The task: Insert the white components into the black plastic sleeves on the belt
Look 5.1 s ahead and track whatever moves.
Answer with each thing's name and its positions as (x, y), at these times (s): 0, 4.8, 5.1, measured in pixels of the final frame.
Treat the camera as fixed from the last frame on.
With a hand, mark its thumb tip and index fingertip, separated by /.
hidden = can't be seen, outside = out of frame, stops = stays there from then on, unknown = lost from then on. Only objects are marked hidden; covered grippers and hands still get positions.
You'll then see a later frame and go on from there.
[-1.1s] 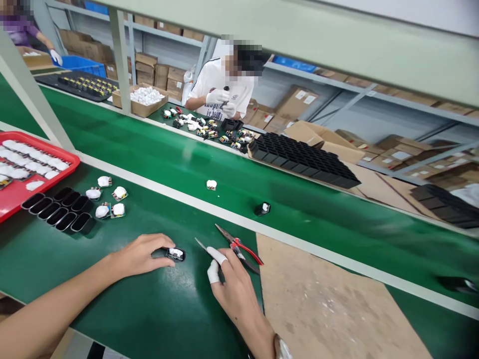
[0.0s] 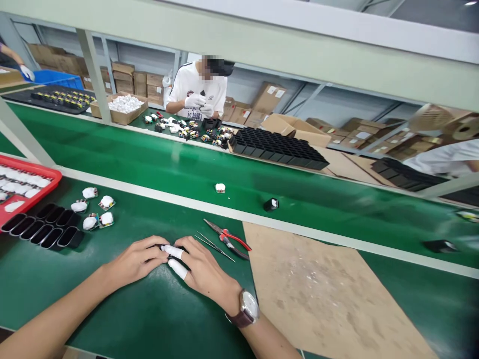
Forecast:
black plastic sleeve: (164, 250) (285, 209) (285, 209)
white component with circuit board: (166, 249) (287, 206) (287, 206)
black plastic sleeve: (70, 237) (157, 254) (162, 258)
white component with circuit board: (220, 187) (163, 266) (162, 269)
left hand: (164, 259)/(169, 263) (166, 279)/(164, 248) (172, 272)/(166, 250)
right hand: (172, 263)/(163, 248) (186, 266)/(184, 249) (181, 271)/(173, 256)

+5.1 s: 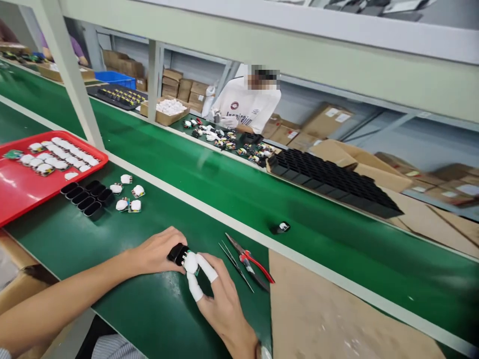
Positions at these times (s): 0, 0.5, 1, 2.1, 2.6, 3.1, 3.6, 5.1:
metal tweezers: (237, 266) (237, 266) (237, 266) (237, 266) (237, 266) (227, 256) (203, 263) (193, 265)
white component with circuit board: (190, 262) (188, 262) (188, 259) (181, 254) (184, 257) stops
left hand: (187, 270)/(185, 248) (189, 271)/(186, 250) (189, 274)/(187, 253) (178, 261)/(182, 247) (181, 263)/(183, 251) (182, 265)/(189, 254) (183, 268)/(188, 258) (181, 267)/(186, 259)
right hand: (198, 272)/(196, 255) (195, 273)/(192, 255) (192, 273)/(193, 252) (191, 268)/(183, 252) (197, 272)/(186, 255) (233, 267)/(228, 252) (221, 282)/(209, 284) (211, 278)/(203, 290)

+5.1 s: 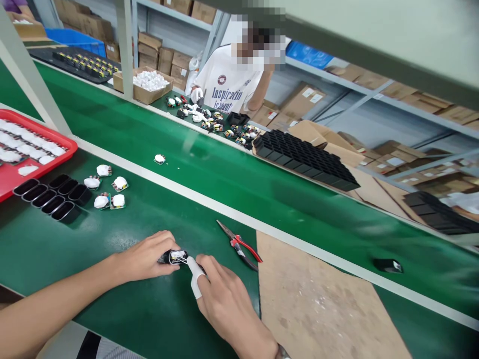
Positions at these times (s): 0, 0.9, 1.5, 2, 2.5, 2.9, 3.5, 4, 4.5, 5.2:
metal tweezers: (186, 261) (216, 242) (208, 249) (202, 254) (196, 255) (214, 242) (223, 247) (232, 256) stops
black plastic sleeve: (171, 257) hidden hidden (191, 256) (179, 258) (186, 256) (200, 191) (200, 170) stops
white component with circuit board: (178, 256) hidden hidden (196, 254) (187, 256) (189, 253) (203, 189) (203, 166) stops
black plastic sleeve: (64, 210) (64, 210) (64, 210) (64, 210) (64, 210) (64, 210) (64, 210) (58, 215) (53, 220) (166, 237)
white component with circuit board: (159, 159) (159, 159) (159, 159) (159, 159) (159, 159) (159, 159) (159, 159) (159, 159) (188, 226) (182, 242)
right hand: (207, 275)/(199, 287) (229, 259)/(229, 256) unknown

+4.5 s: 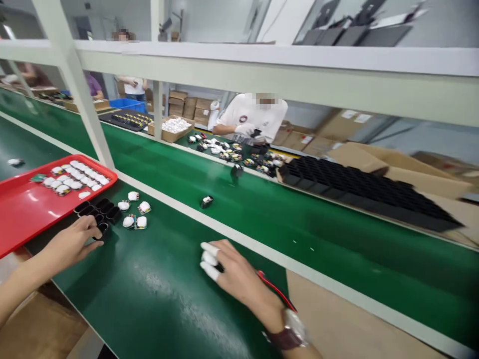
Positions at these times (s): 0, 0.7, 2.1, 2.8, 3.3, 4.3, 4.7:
metal tweezers: (249, 292) (249, 292) (249, 292) (249, 292) (244, 272) (248, 279) (248, 279)
black plastic sleeve: (97, 230) (181, 260) (187, 273) (185, 276) (186, 277) (180, 273) (184, 275)
white component with circuit board: (209, 258) (203, 280) (193, 264) (196, 267) (192, 271) stops
left hand: (104, 240)/(101, 241) (187, 274)/(190, 257) (183, 278)/(199, 255) (185, 283)/(201, 263) (187, 286)/(198, 257) (185, 280)/(194, 263) (186, 282)/(195, 262)
right hand: (209, 260)/(203, 246) (204, 285)/(202, 267) (204, 290)/(197, 271) (201, 292)/(199, 269) (258, 295)/(242, 283) (195, 288)/(191, 266) (220, 287)/(219, 265)

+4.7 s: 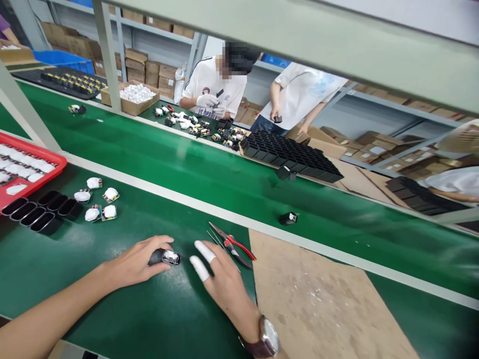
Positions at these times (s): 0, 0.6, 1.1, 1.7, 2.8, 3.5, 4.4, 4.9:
metal tweezers: (220, 245) (194, 256) (184, 261) (182, 258) (201, 238) (208, 232) (214, 243) (214, 243)
black plastic sleeve: (163, 257) (163, 260) (162, 260) (163, 259) (176, 251) (171, 179) (171, 200) (171, 200)
white component with circuit board: (171, 256) (169, 258) (167, 259) (168, 258) (182, 250) (171, 175) (171, 194) (171, 194)
black plastic sleeve: (43, 221) (43, 221) (43, 221) (43, 221) (43, 221) hidden (42, 234) (124, 247)
white component with circuit board: (109, 211) (109, 211) (109, 211) (109, 211) (109, 211) hidden (110, 213) (156, 237)
left hand: (166, 264)/(173, 242) (167, 266)/(173, 255) (168, 266)/(170, 256) (169, 267)/(170, 256) (168, 245)/(169, 239) (168, 173)/(164, 166) (54, 239)/(39, 246) (132, 258)/(134, 241)
right hand: (198, 260)/(196, 241) (208, 266)/(199, 255) (202, 273)/(191, 276) (197, 267)/(185, 265) (205, 251)/(200, 240) (227, 253)/(214, 241) (117, 220)/(108, 217) (164, 242)/(154, 232)

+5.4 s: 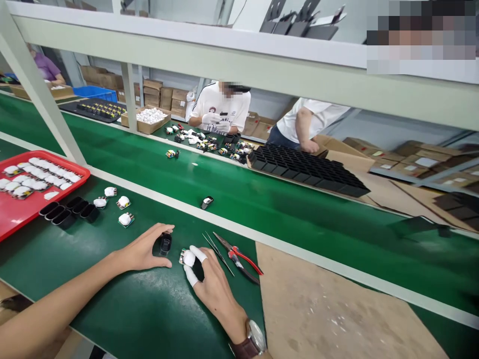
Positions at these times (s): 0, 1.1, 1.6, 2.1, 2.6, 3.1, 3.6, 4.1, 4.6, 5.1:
black plastic sleeve: (163, 244) (164, 256) (166, 259) (165, 261) (176, 260) (183, 191) stops
white component with circuit board: (188, 257) (173, 261) (174, 261) (172, 258) (179, 258) (184, 188) (181, 186) stops
black plastic sleeve: (90, 212) (90, 212) (90, 212) (90, 212) (90, 212) (90, 212) (90, 212) (90, 212) (147, 248) (166, 250)
white component with circuit board: (126, 218) (126, 218) (126, 218) (126, 218) (126, 218) (126, 218) (126, 218) (124, 220) (183, 259) (183, 257)
left hand: (170, 264)/(176, 227) (169, 266)/(177, 249) (168, 266)/(179, 253) (167, 274)/(183, 260) (169, 268)/(174, 271) (172, 192)/(166, 192) (125, 184)/(124, 177) (95, 218)/(93, 218) (148, 259)/(147, 261) (169, 261)/(169, 261)
right hand: (192, 263)/(188, 248) (181, 273)/(180, 252) (181, 274)/(176, 253) (175, 276)/(171, 263) (183, 272)/(180, 255) (192, 272)/(184, 268) (193, 268)/(183, 260) (121, 231)/(122, 222) (197, 265)/(183, 245) (198, 272)/(185, 262)

